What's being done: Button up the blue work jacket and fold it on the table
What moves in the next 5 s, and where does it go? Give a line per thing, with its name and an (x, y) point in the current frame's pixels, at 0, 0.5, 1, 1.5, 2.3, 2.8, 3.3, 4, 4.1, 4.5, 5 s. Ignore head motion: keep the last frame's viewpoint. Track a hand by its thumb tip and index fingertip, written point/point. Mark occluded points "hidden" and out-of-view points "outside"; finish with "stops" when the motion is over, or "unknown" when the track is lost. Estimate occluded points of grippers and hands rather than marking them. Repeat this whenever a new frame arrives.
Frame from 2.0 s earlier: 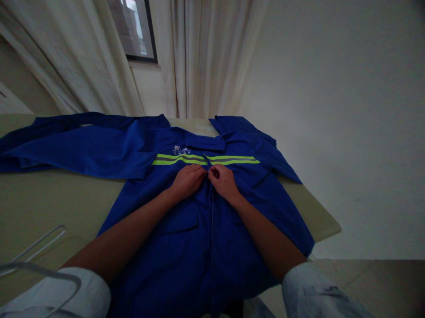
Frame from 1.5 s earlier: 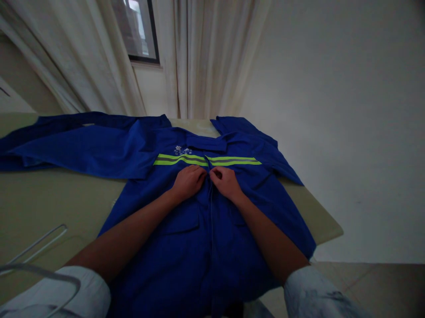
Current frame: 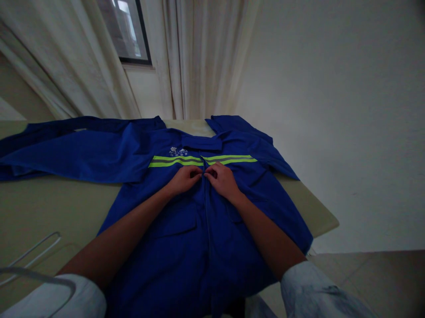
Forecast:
left hand: (201, 175)/(202, 176) (202, 175)/(203, 178) (204, 173)/(203, 176) (203, 174)/(202, 176) (201, 170)/(198, 173) (205, 170)/(200, 176) (200, 173)/(200, 175) (207, 211)/(210, 205) (205, 210)/(208, 207) (208, 208)/(210, 206) (208, 203)/(211, 204)
right hand: (205, 174)/(205, 174) (207, 175)/(206, 174) (207, 175)/(206, 175) (206, 175)/(204, 174) (203, 173)/(198, 175) (201, 176)/(206, 171) (203, 175)/(204, 173) (214, 204)/(215, 201) (216, 203)/(213, 202) (214, 206)/(214, 199) (216, 203)/(218, 203)

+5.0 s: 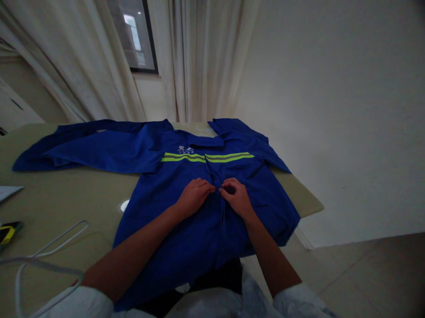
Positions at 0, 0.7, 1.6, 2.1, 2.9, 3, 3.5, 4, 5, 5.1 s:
right hand: (219, 189)/(220, 189) (218, 192)/(217, 191) (218, 192)/(215, 191) (216, 191)/(215, 190) (215, 193)/(213, 192) (215, 193)/(213, 192) (216, 191)/(215, 190) (217, 191)/(212, 192) (212, 196)/(216, 189) (212, 194)/(216, 189)

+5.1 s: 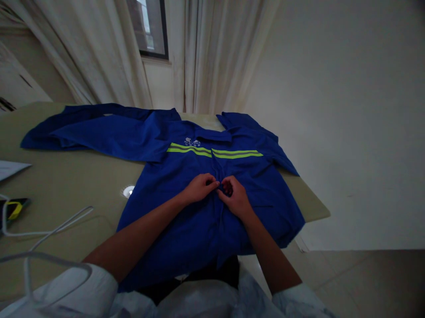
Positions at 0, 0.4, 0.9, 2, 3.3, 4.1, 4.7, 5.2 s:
left hand: (218, 183)/(215, 188) (214, 190)/(214, 187) (217, 259)/(226, 239) (226, 225)/(222, 225) (226, 221)/(223, 220) (226, 218)/(228, 220) (226, 220)/(226, 219) (228, 222)/(227, 221)
right hand: (218, 189)/(222, 185) (216, 208)/(222, 201) (229, 239)/(230, 226) (231, 223)/(231, 225) (229, 222)/(231, 223) (233, 221)/(232, 222) stops

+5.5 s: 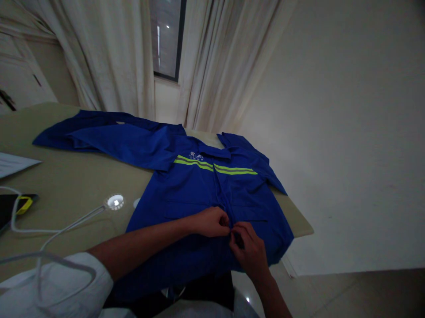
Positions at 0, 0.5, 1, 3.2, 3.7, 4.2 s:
blue work jacket: (214, 203) (214, 203) (212, 203) (212, 207) (207, 202) (195, 199)
left hand: (226, 232)/(226, 233) (225, 231)/(223, 230) (228, 228)/(222, 231) (205, 166)/(206, 161) unknown
right hand: (234, 233)/(231, 233) (234, 235)/(227, 231) (231, 236)/(229, 234) (249, 198)/(251, 190) (245, 171)/(255, 165) (248, 158)/(254, 158)

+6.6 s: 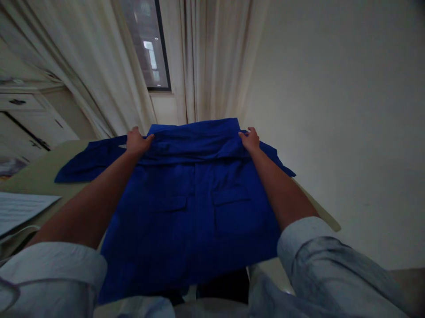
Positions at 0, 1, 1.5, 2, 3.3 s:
blue work jacket: (196, 193) (208, 217) (193, 157) (196, 174) (201, 253)
right hand: (239, 135)/(245, 130) (305, 223)/(301, 198) (264, 118)/(259, 126) (243, 158)/(253, 160) (300, 243)/(300, 236)

